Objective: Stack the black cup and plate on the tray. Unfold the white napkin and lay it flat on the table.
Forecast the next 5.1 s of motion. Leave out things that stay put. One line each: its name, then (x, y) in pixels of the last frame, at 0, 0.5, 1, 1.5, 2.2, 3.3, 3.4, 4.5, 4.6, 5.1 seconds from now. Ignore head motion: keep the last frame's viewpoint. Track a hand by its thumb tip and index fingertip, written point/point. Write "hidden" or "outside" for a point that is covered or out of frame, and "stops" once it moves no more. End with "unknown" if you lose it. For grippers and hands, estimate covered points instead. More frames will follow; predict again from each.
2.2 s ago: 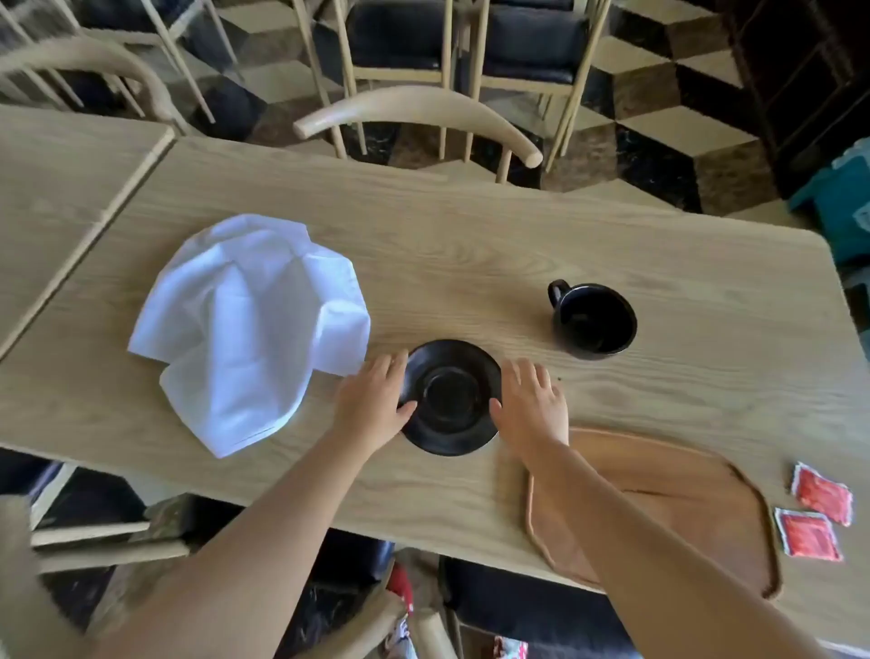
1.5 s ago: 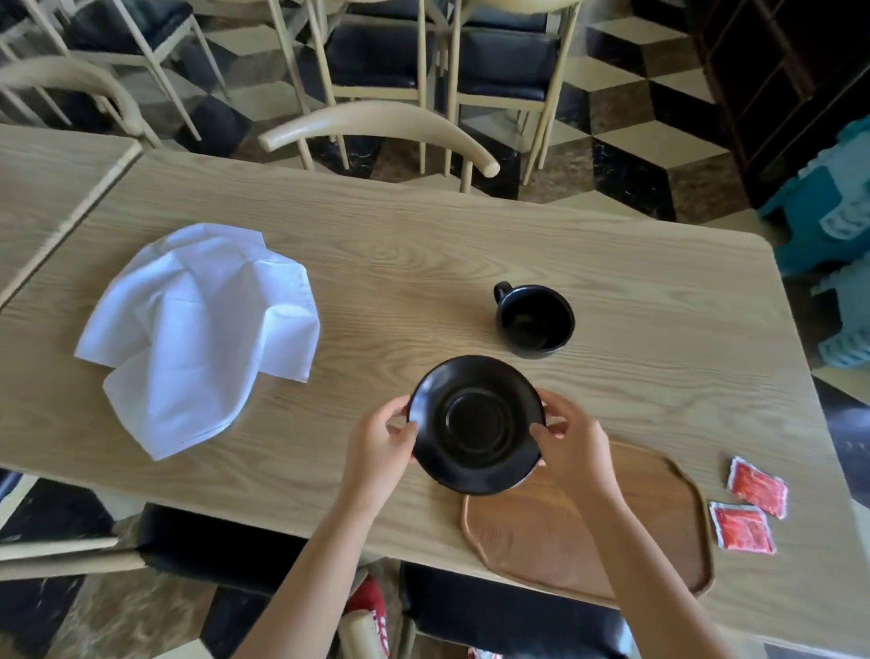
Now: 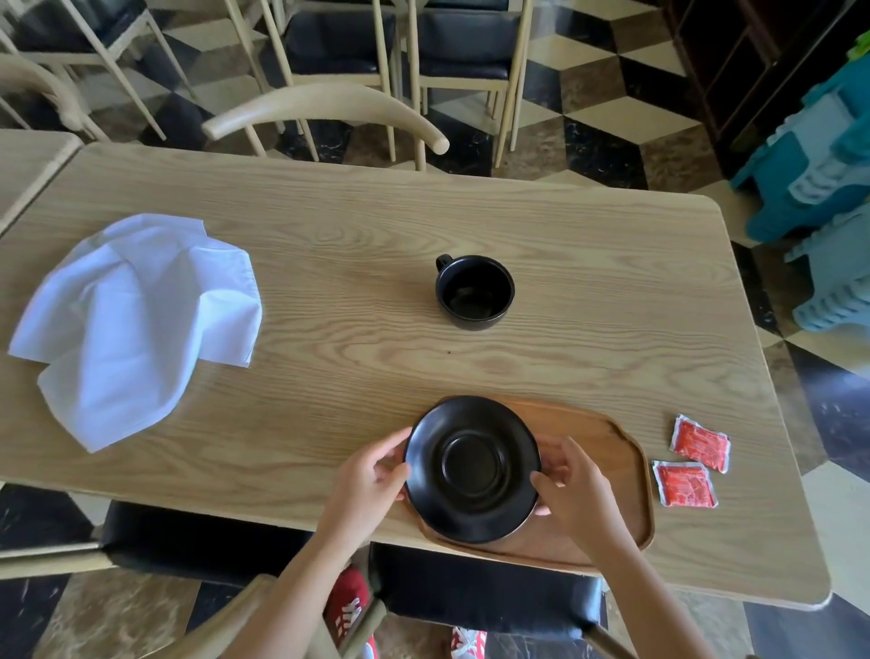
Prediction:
black cup: (474, 291) (474, 291) (473, 310) (475, 314) (477, 445) (475, 459) stops
left hand: (407, 465)/(413, 429) (432, 331)/(462, 289) (453, 345)/(468, 316) (442, 318)/(437, 294) (426, 445)/(434, 422) (423, 460)/(425, 433) (423, 460)/(425, 434) (26, 606)/outside outside outside
right hand: (528, 474)/(526, 444) (505, 346)/(486, 295) (516, 335)/(499, 311) (504, 326)/(505, 300) (515, 455)/(516, 425) (522, 460)/(516, 437) (522, 460)/(516, 436) (184, 508)/(188, 470) (111, 542)/(121, 498) outside/(4, 479)

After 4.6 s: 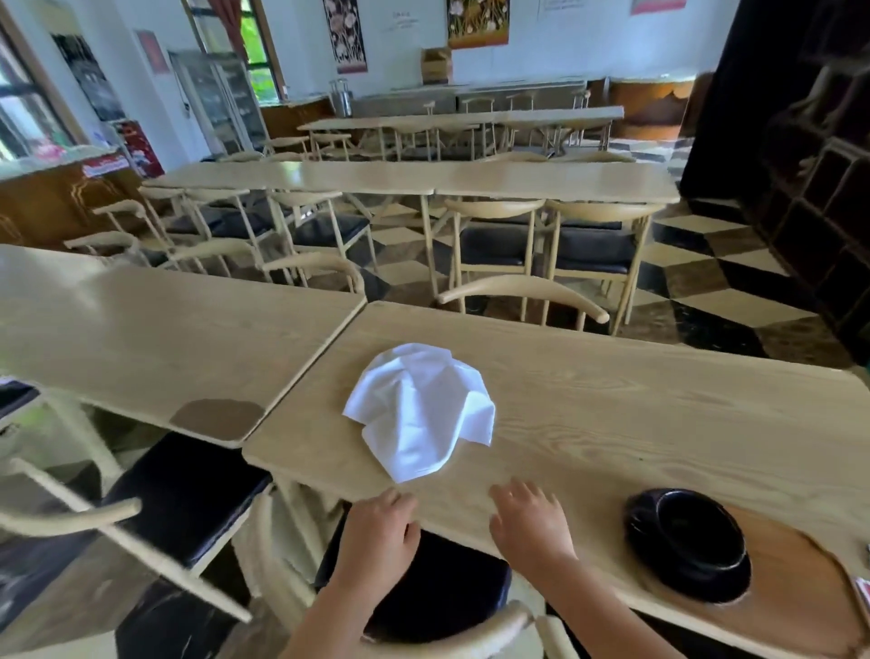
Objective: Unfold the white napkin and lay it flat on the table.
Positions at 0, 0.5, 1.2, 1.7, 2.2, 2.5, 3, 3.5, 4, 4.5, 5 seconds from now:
white cloth napkin: (417, 406) (417, 406) (423, 410) (408, 371) (384, 346) (396, 360) (435, 318) (442, 330) (445, 414) (449, 430) (444, 430)
left hand: (409, 533)/(407, 532) (350, 492)/(357, 460) (409, 488)/(413, 458) (398, 373)/(396, 384) (329, 264)/(321, 271) (309, 284)/(302, 283) (347, 183)/(343, 202) (339, 318)/(351, 320) (350, 454)/(357, 453) (317, 487)/(336, 478) (401, 459)/(410, 428)
right hand: (496, 507)/(490, 488) (419, 496)/(414, 469) (429, 512)/(425, 484) (416, 373)/(412, 376) (428, 283)/(430, 287) (445, 300)/(433, 292) (515, 191)/(513, 201) (501, 340)/(495, 342) (492, 506)/(485, 505) (510, 531)/(502, 530) (444, 480)/(453, 457)

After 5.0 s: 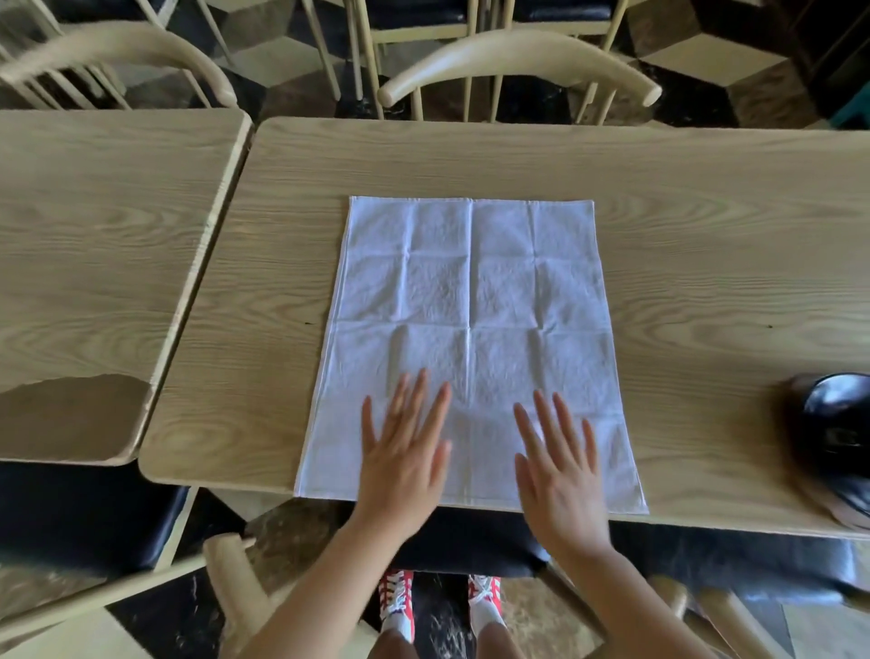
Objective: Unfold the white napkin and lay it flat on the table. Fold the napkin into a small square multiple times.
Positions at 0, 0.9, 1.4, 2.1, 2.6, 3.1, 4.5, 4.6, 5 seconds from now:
white cloth napkin: (469, 340) (469, 340) (469, 340) (469, 340) (469, 340) (469, 340) (472, 366) (475, 396) (487, 385)
left hand: (441, 432)/(439, 376) (522, 426)/(538, 368) (431, 279)/(435, 228) (434, 272)/(434, 225) (403, 228)/(394, 191) (410, 309)/(397, 256) (351, 494)/(372, 490) (349, 509)/(332, 532) (363, 342)/(366, 354)
right hand: (523, 449)/(520, 402) (555, 430)/(571, 384) (540, 403)/(557, 359) (547, 268)/(572, 231) (540, 227)/(558, 190) (542, 311)/(554, 260) (601, 504)/(593, 515) (614, 518)/(620, 537) (627, 351)/(632, 352)

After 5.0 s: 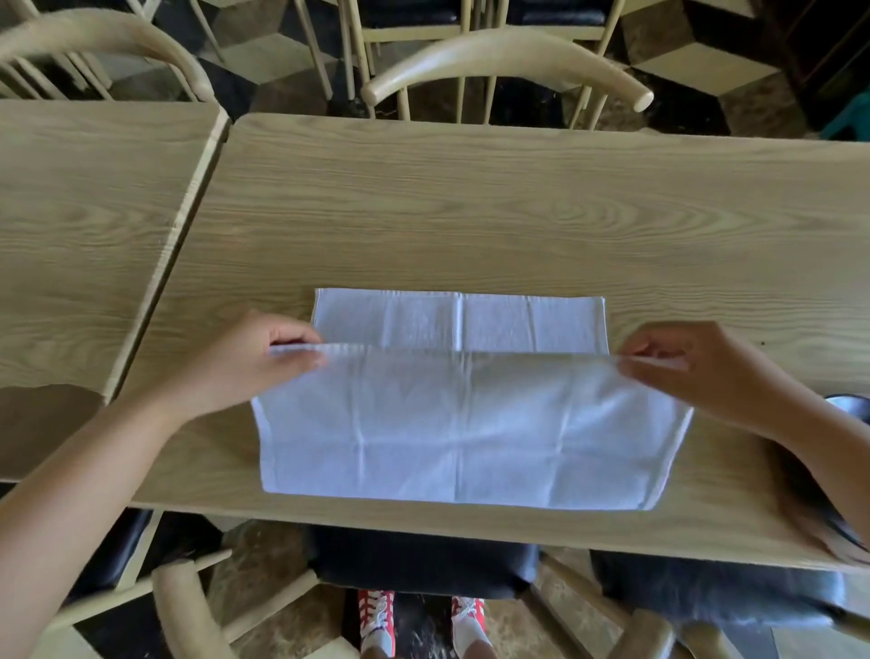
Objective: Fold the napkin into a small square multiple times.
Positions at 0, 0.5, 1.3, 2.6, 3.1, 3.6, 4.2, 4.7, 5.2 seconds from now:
white cloth napkin: (462, 405) (455, 386) (456, 375) (456, 375) (454, 375) (413, 357) (369, 366) (371, 368) (377, 369)
left hand: (328, 356)/(330, 370) (343, 315)/(346, 316) (442, 320)/(441, 271) (444, 450)/(392, 381) (445, 451)/(388, 379) (445, 461)/(396, 382) (287, 456)/(317, 430) (310, 291)/(303, 264) (312, 313)/(316, 293)
right hand: (612, 372)/(617, 373) (560, 318)/(560, 314) (511, 320)/(513, 276) (591, 445)/(622, 402) (599, 425)/(601, 426) (513, 336)/(494, 315) (302, 377)/(302, 357) (290, 404)/(292, 368) (309, 428)/(293, 410)

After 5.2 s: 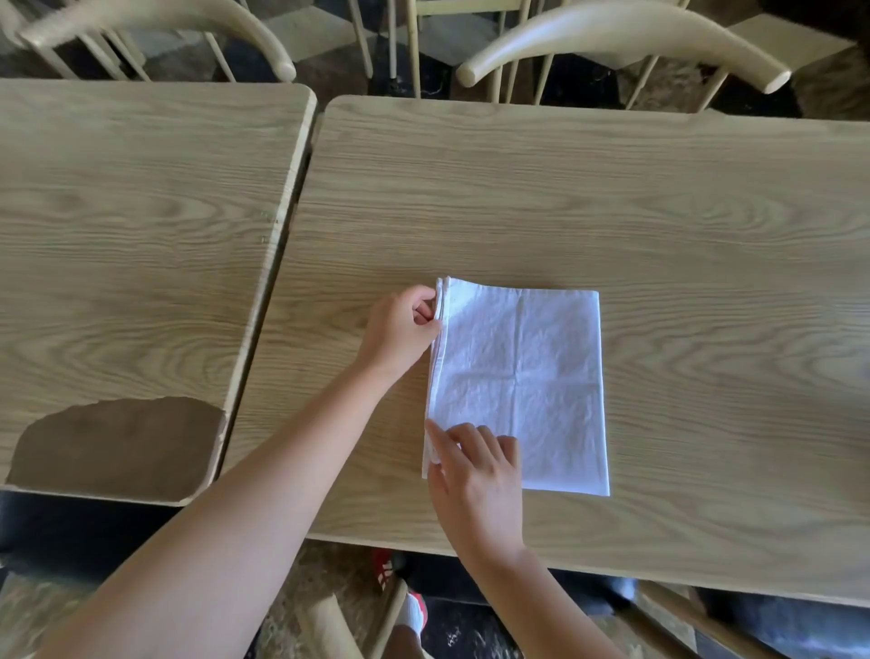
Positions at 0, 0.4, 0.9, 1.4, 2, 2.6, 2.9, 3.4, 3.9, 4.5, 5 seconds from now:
white cloth napkin: (517, 387) (523, 397) (523, 397) (523, 397) (523, 397) (673, 448) (669, 476) (680, 485) (680, 432) (675, 423) (661, 420)
left hand: (436, 322)/(438, 299) (440, 296)/(427, 257) (502, 361)/(495, 312) (514, 462)/(512, 397) (485, 534)/(489, 444) (619, 569)/(617, 471) (568, 583)/(616, 501) (567, 495)/(599, 484) (589, 438)/(580, 457) (593, 414)/(570, 399) (660, 431)/(648, 377)
right hand: (451, 453)/(433, 432) (458, 438)/(447, 399) (569, 342)/(596, 296) (552, 466)/(549, 411) (624, 525)/(623, 461) (778, 568)/(763, 494) (765, 597)/(754, 517) (793, 525)/(766, 512) (776, 480)/(778, 501) (766, 451)/(781, 452) (691, 436)/(678, 382)

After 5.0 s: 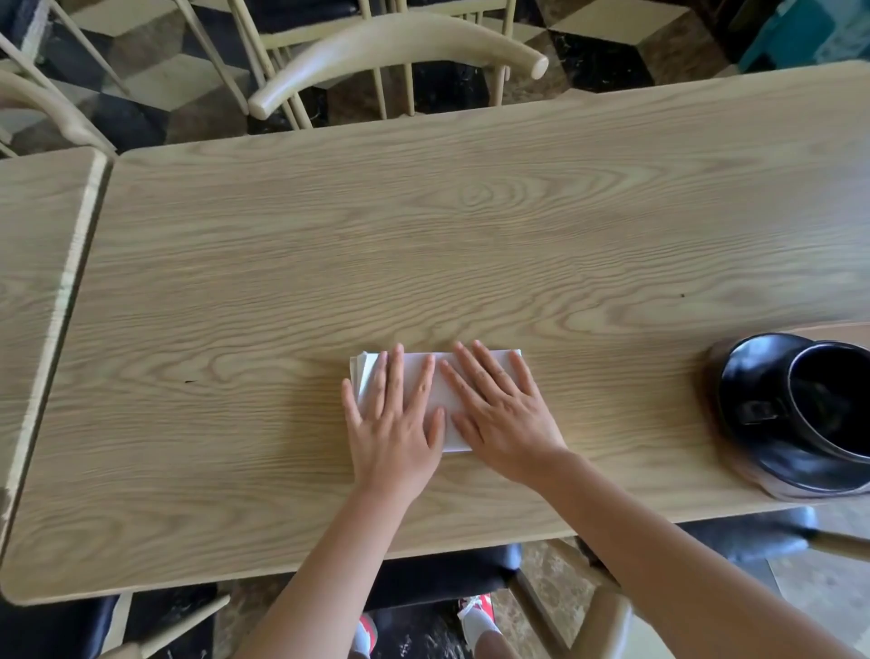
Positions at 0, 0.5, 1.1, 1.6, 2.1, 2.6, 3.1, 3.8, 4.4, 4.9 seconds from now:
white cloth napkin: (439, 401) (444, 405) (439, 423) (439, 421) (431, 422) (432, 422) (429, 393) stops
left hand: (436, 411)/(426, 363) (422, 419)/(408, 360) (486, 423)/(493, 359) (432, 485)/(430, 423) (418, 522)/(411, 444) (381, 473)/(402, 454) (383, 426)/(383, 439) (399, 394)/(384, 354) (410, 409)/(414, 359) (381, 382)/(377, 390)
right hand: (457, 410)/(449, 362) (477, 436)/(477, 379) (453, 539)/(463, 483) (484, 505)/(468, 480) (490, 466)/(483, 468) (495, 449)/(468, 448) (470, 409)/(475, 414) (463, 374)/(470, 346) (451, 409)/(457, 352) (452, 407)/(460, 353)

